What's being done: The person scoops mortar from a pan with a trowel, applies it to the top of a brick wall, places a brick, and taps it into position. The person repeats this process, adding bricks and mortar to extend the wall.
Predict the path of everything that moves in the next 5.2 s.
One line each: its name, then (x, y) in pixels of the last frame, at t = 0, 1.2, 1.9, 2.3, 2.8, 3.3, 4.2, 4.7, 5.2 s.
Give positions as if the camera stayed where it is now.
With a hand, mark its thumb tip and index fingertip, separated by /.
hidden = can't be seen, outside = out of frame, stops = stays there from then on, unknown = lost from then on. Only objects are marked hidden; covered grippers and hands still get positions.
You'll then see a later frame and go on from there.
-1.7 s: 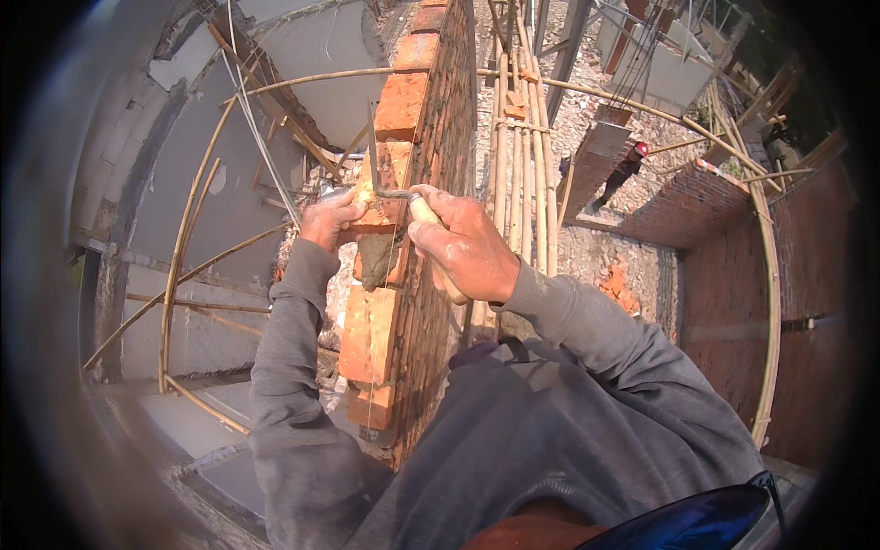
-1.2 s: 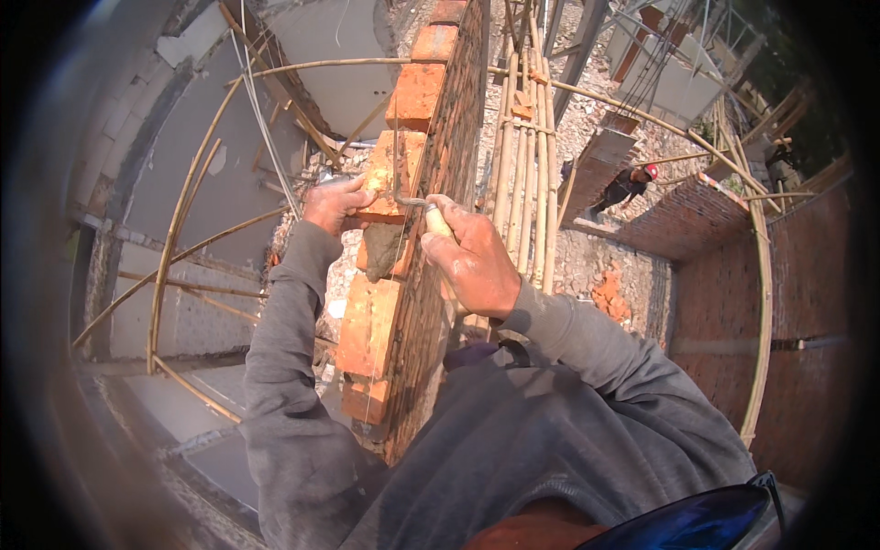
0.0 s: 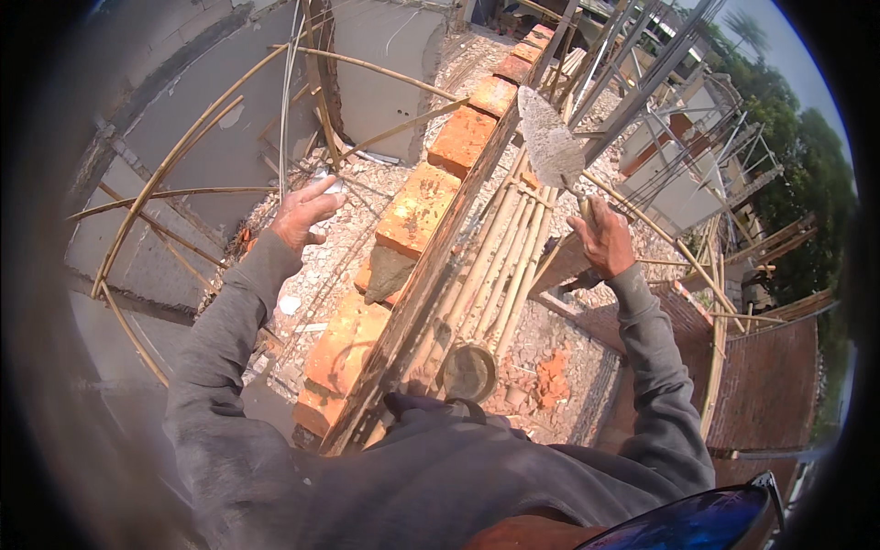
steel trowel with wooden handle: (554, 148) (336, 223) (426, 202) (509, 374) (467, 376) (466, 389) (465, 401) (512, 391) (508, 293)
left hand: (336, 199)/(332, 179) (145, 429)/(119, 378) (421, 429)/(413, 399) (342, 503)/(335, 494) (318, 519)/(311, 514) (308, 517)/(301, 514) (317, 498)/(313, 499) (367, 452)/(362, 447) (290, 410)/(298, 350)
right hand: (569, 225)/(582, 202) (374, 176)/(374, 158) (501, 242)/(508, 234) (520, 399)/(526, 399) (469, 388)/(472, 386) (471, 406)/(475, 406) (479, 419)/(480, 419) (544, 416)/(553, 418) (579, 289)/(586, 287)

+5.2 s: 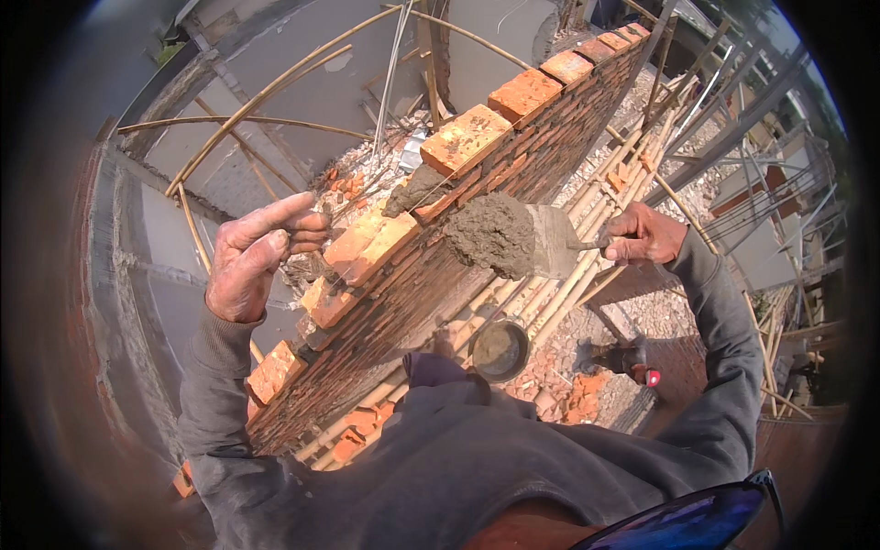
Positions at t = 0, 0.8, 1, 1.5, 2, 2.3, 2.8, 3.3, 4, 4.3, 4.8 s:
steel trowel with wooden handle: (536, 239) (527, 184) (491, 304) (451, 257) (442, 261) (444, 256) (450, 276) (474, 260) (429, 274) (439, 266) (448, 286)
left hand: (285, 246)/(316, 211) (369, 175)/(403, 178) (373, 164)/(402, 160) (378, 162)/(406, 156) (377, 162)/(405, 158) (375, 160)/(406, 159) (377, 170)/(402, 169) (374, 179)/(395, 167) (378, 185)/(391, 165) (364, 166)/(389, 167) (371, 176)/(393, 169)
right hand: (607, 254)/(619, 259) (574, 242)/(574, 229) (545, 310)/(539, 304) (503, 282)/(502, 273) (497, 288)/(498, 277) (499, 279)/(501, 268) (499, 309)/(496, 288) (515, 306)/(512, 297) (469, 311)/(479, 310) (461, 304)/(469, 307) (461, 316)/(468, 320)

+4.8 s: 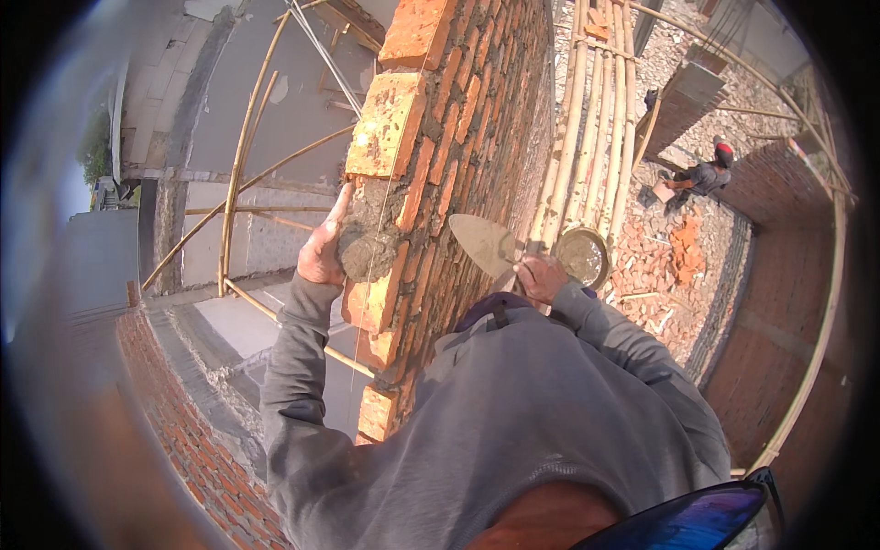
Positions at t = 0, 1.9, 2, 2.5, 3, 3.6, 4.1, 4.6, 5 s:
steel trowel with wooden handle: (488, 246) (487, 220) (489, 234) (479, 198) (557, 246) (608, 360) (584, 390) (628, 323) (619, 369)
left hand: (329, 225)/(353, 190) (280, 323)/(282, 272) (283, 317)/(290, 268) (336, 234)/(366, 199) (288, 221)/(316, 179) outside (639, 458)/(693, 480) (617, 332)/(614, 329) (580, 219)/(585, 207)
right hand: (515, 269)/(525, 267) (538, 234)/(534, 223) (545, 247)/(543, 236) (528, 236)/(528, 227) (570, 285)/(576, 285) (596, 380)/(602, 374) (574, 399)/(575, 402) (591, 349)/(594, 346) (589, 361)/(589, 357)

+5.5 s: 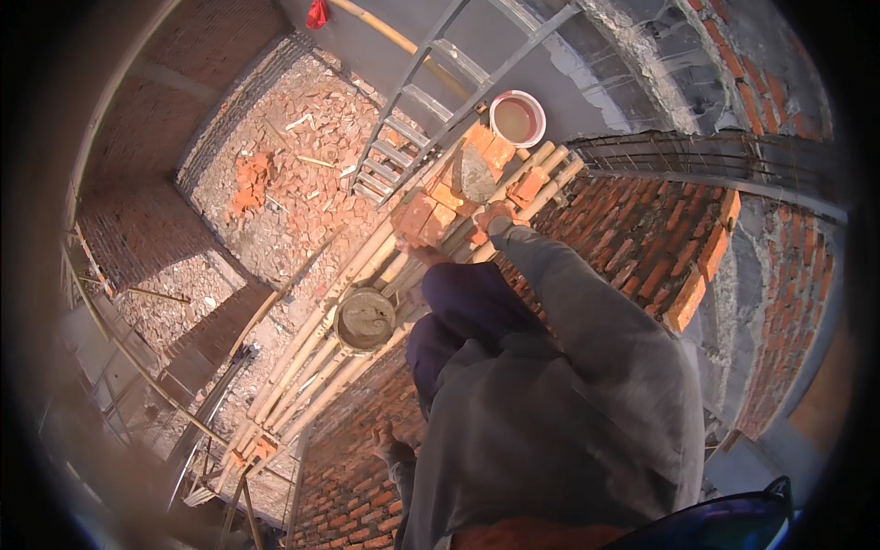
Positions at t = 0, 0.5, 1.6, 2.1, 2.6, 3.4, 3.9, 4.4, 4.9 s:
steel trowel with wooden handle: (474, 179) (475, 144) (331, 255) (278, 443) (346, 405) (351, 362) (357, 334) (374, 402) outside
orange clay brick: (467, 176) (463, 171) (365, 333) outside outside outside outside outside outside
left hand: (380, 428)/(372, 428) (415, 427)/(404, 429) (377, 339)/(342, 329) (407, 535)/(365, 515) outside (485, 538)/(485, 545) (489, 540)/(482, 543) (485, 542)/(477, 545) outside
right hand: (473, 211)/(480, 215) (452, 175)/(479, 172) (386, 304)/(377, 288) (332, 428)/(337, 417) (378, 380)/(380, 370) (382, 342)/(379, 326) (391, 314)/(376, 295) (396, 377)/(393, 357) (443, 519)/(424, 504)

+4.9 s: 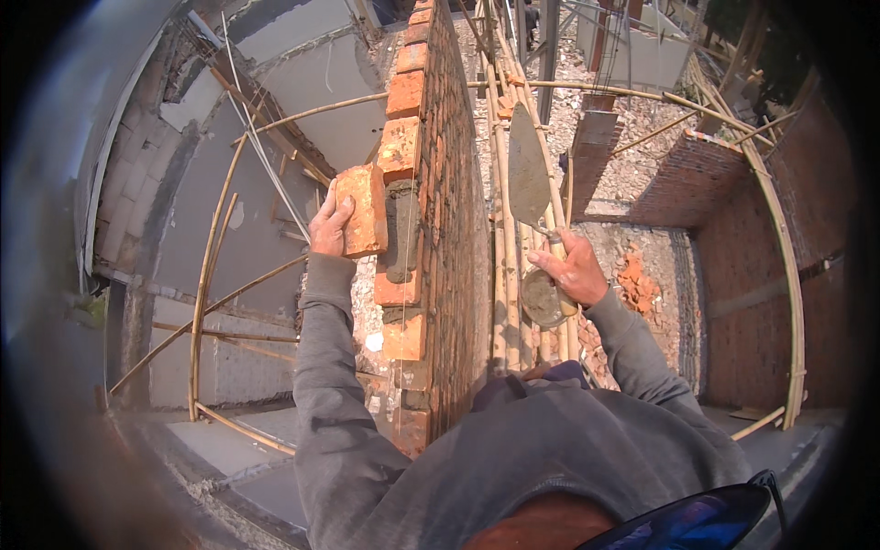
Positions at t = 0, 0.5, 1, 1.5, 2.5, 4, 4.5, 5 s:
steel trowel with wooden handle: (529, 179) (554, 189) (617, 261) (602, 257) (566, 210) (577, 253) (533, 249) (401, 182)
orange clay brick: (362, 210) (516, 210) (578, 305) (566, 312) (532, 289) (385, 218) stops
left hand: (351, 196)/(339, 177) (389, 171)/(389, 155) (389, 196)/(378, 203) (388, 195)/(377, 203) (364, 221)/(358, 207) (377, 237)/(370, 227) (391, 263)/(380, 209) (391, 259)/(382, 206)
right hand: (531, 255)/(547, 256) (542, 204)/(525, 184) (594, 300)/(589, 290) (579, 304)/(577, 299) (547, 283)/(548, 268) (565, 294)/(564, 299) (549, 280)/(555, 286) (432, 202)/(423, 205)

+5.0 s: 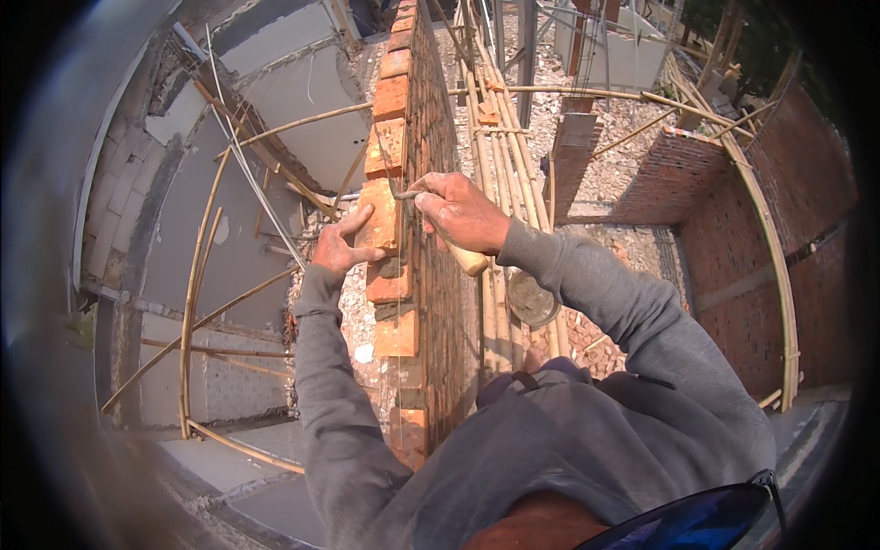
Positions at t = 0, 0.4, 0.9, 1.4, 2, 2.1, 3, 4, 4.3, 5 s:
steel trowel with wooden handle: (390, 179) (372, 182) (438, 168) (439, 200) (491, 258) (532, 249) (373, 162) (344, 156) (359, 178) (359, 182)
left hand: (381, 258)/(370, 206) (386, 260)/(373, 209) (383, 262)/(369, 210) (372, 218)/(353, 189) (375, 222)/(353, 197) (371, 229)/(348, 200) (381, 203)/(372, 188) (398, 258)/(366, 215) (396, 257)/(369, 220) (398, 260)/(372, 224)
right hand: (422, 197)/(412, 201) (395, 210)/(392, 214) (458, 201)/(460, 212) (444, 258)/(452, 250) (509, 318)/(508, 319) (546, 313)/(551, 307) (418, 190)/(407, 189) (440, 206)/(411, 170) (437, 212)/(409, 180) (430, 211)/(411, 183)

